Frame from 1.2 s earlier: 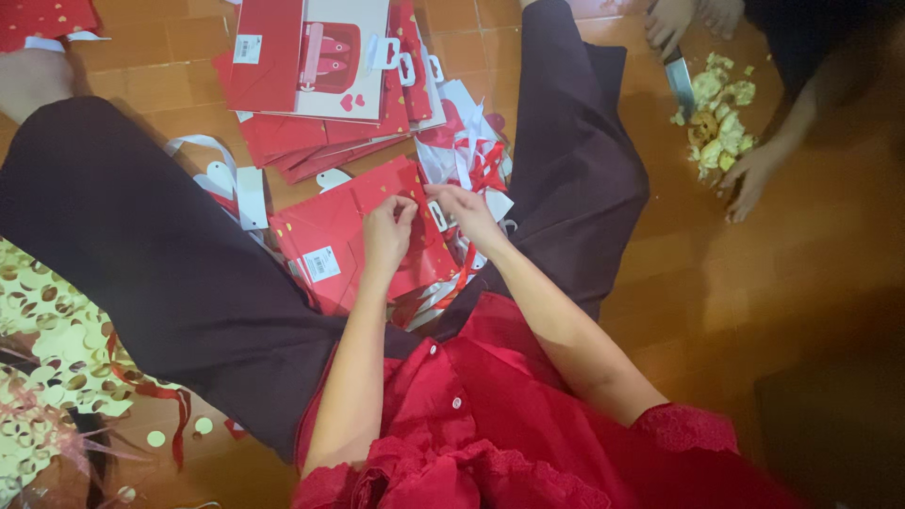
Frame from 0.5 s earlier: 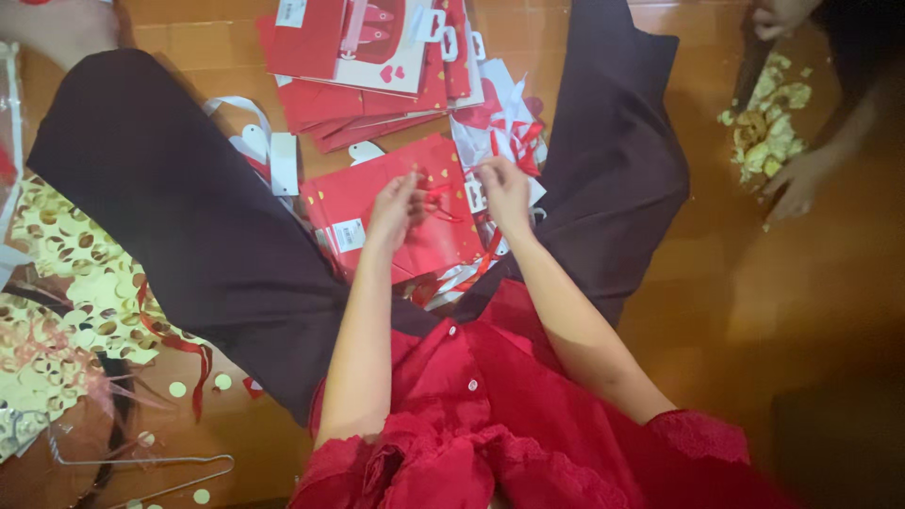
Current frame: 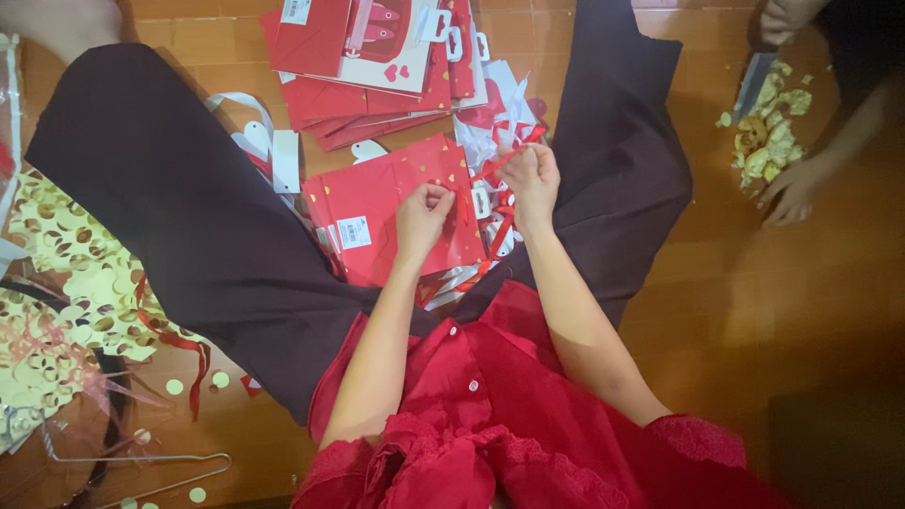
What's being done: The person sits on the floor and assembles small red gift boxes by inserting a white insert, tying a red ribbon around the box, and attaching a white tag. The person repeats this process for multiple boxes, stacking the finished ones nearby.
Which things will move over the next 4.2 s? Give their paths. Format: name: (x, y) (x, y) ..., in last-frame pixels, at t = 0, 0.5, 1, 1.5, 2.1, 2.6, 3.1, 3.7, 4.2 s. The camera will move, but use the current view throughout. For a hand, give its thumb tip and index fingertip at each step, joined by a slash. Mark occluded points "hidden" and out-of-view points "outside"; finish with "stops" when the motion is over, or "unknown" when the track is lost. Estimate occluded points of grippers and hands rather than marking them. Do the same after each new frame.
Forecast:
red gift bag with gold hearts: (393, 213) (392, 214) (388, 213) (386, 206) (391, 199) (401, 53) (391, 50) stops
left hand: (450, 192)/(446, 196) (483, 221)/(448, 181) (448, 212)/(434, 174) (441, 218)/(428, 163) (412, 189)/(409, 167) (405, 193)/(402, 181) (481, 213)/(444, 162) (449, 211)/(438, 198) (438, 214)/(437, 207)
right hand: (530, 148)/(522, 147) (520, 152)/(512, 151) (467, 215)/(461, 208) (467, 208)/(454, 185) (455, 214)/(471, 153) (506, 78)/(529, 32) (546, 112)/(545, 101) (519, 146)/(516, 140) (530, 158)/(529, 153)

